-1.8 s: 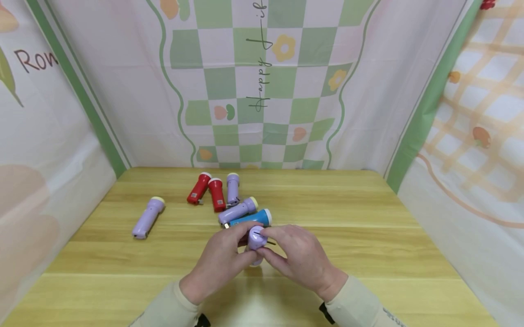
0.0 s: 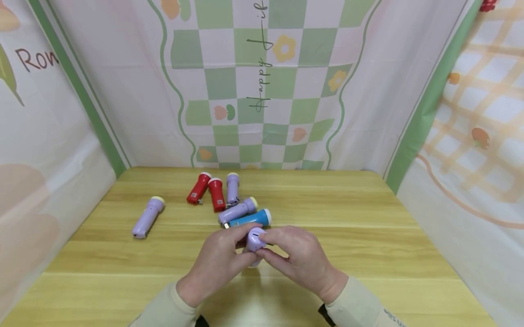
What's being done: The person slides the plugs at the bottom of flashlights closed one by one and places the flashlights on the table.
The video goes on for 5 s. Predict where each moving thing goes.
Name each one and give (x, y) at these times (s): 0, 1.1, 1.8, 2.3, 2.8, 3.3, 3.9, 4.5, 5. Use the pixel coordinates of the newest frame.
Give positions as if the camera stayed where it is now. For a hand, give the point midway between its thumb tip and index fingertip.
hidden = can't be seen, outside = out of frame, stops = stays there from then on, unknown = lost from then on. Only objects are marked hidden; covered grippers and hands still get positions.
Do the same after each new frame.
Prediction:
lavender flashlight: (255, 243) (255, 244) (255, 245) (254, 245) (254, 243) (255, 240) (250, 237) (231, 230) (212, 227)
left hand: (275, 241) (274, 243) (274, 242) (273, 241) (273, 241) (273, 237) (268, 237) (248, 228) (230, 224)
right hand: (268, 246) (268, 245) (267, 245) (266, 244) (265, 244) (267, 237) (273, 231) (276, 229) (278, 231)

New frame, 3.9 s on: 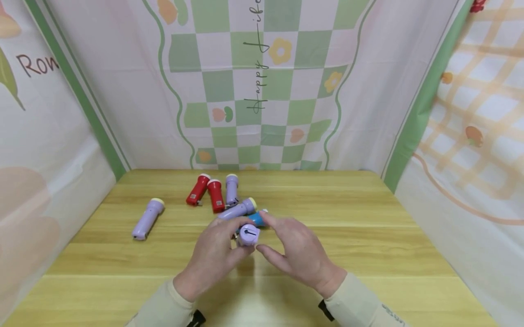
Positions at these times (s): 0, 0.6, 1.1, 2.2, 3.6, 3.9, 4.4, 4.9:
lavender flashlight: (248, 236) (230, 230) (211, 227) (181, 221) hidden (172, 217) (167, 215) (165, 215)
left hand: (266, 236) (246, 228) (229, 224) (195, 222) unknown
right hand: (270, 230) (274, 229) (276, 231) stops

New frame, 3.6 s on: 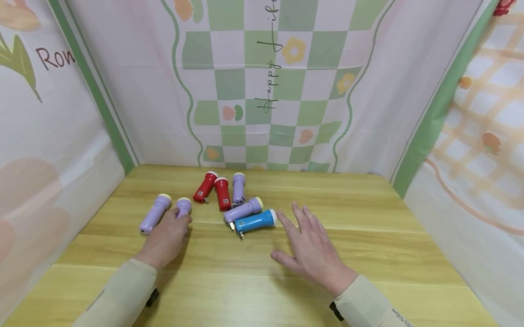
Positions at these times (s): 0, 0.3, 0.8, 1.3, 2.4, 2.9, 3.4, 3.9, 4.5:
lavender flashlight: hidden (179, 213) (174, 211) (173, 211) (172, 210) (174, 201) stops

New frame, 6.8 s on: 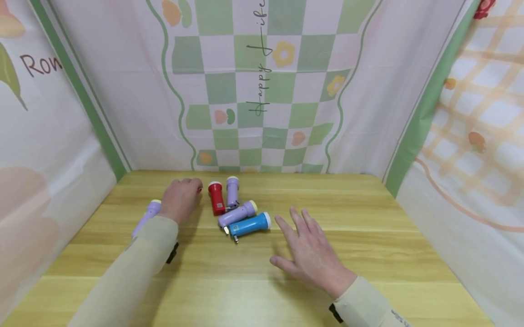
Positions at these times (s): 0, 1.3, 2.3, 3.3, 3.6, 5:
red flashlight: (199, 188) (203, 198) (223, 210) (245, 236) (249, 242) (257, 253)
left hand: (211, 191) (217, 193) (239, 200) (262, 225) (268, 234) (278, 244)

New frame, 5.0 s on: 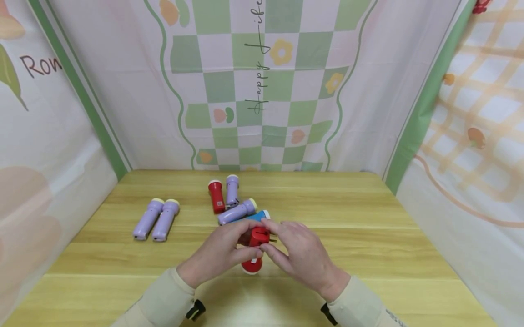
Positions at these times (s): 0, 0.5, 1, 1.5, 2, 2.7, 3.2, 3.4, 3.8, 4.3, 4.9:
right hand: (272, 234) (273, 236) (274, 240) (273, 243) (273, 244) (272, 245) (270, 247) stops

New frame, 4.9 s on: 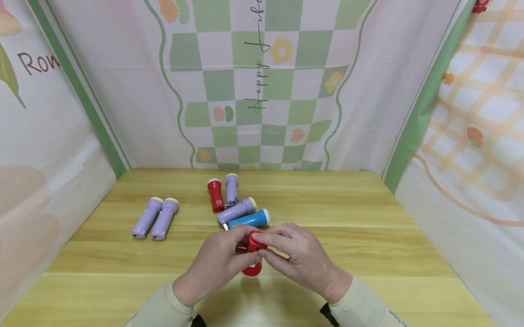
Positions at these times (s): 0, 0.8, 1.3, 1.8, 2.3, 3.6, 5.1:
red flashlight: (255, 252) (254, 248) (255, 244) (253, 243) (243, 238) (200, 223) (191, 219)
left hand: (274, 246) (272, 245) (272, 242) (269, 244) (257, 239) (222, 230) (210, 234)
right hand: (268, 246) (266, 243) (267, 236) (265, 238) (274, 237) (287, 233) (287, 234)

